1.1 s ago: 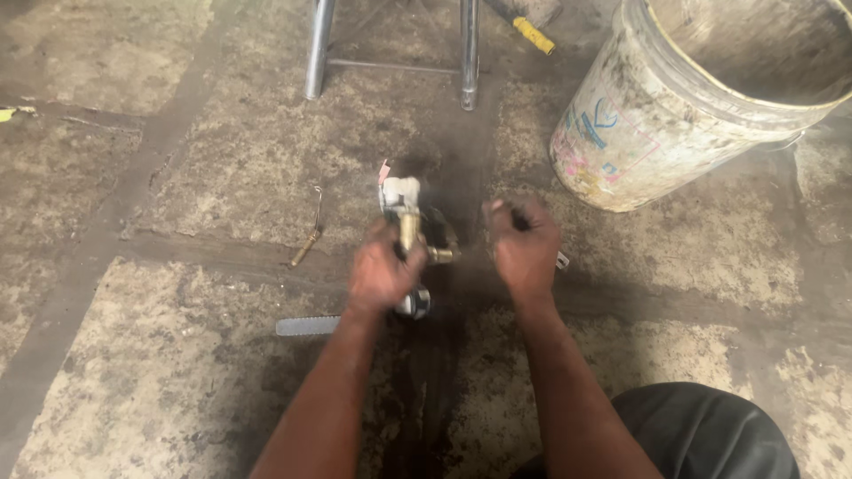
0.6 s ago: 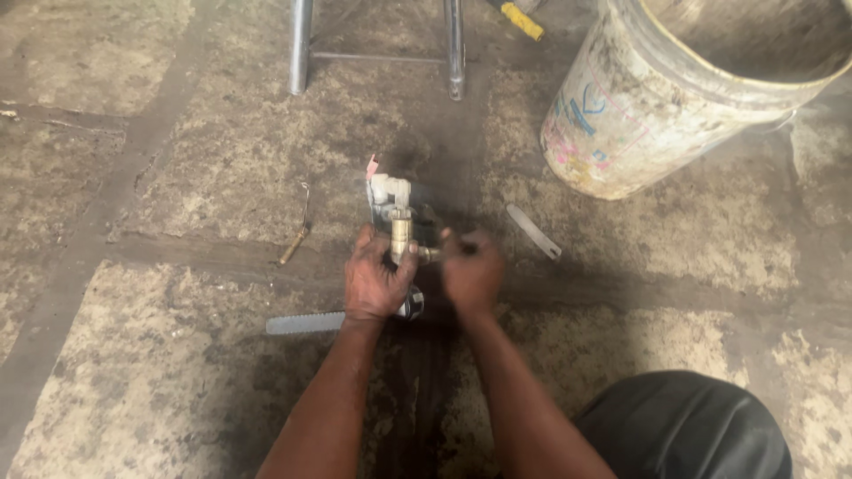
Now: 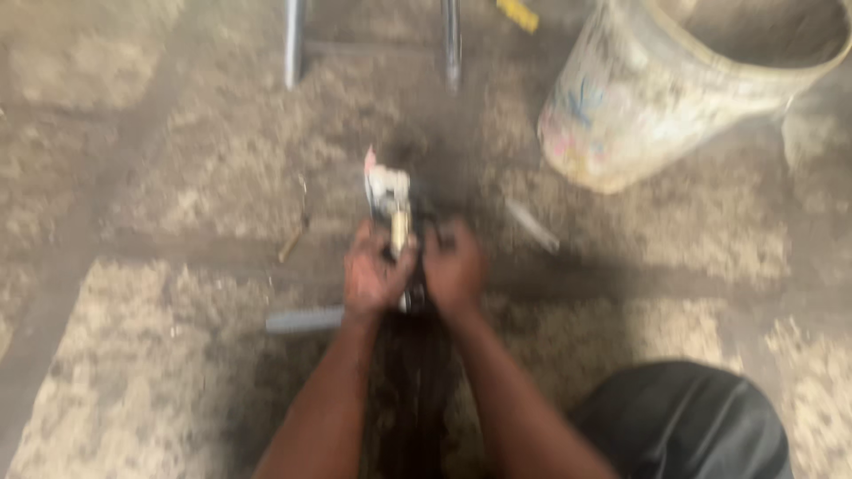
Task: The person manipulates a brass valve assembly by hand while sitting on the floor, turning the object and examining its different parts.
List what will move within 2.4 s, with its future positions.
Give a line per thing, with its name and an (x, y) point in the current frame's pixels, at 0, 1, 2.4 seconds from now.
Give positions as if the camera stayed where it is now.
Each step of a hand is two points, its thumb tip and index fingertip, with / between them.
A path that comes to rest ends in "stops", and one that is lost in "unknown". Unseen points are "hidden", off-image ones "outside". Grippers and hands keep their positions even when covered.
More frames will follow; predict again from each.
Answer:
right hand: (429, 235)/(438, 242) (418, 231)/(429, 229) (439, 264)/(449, 262)

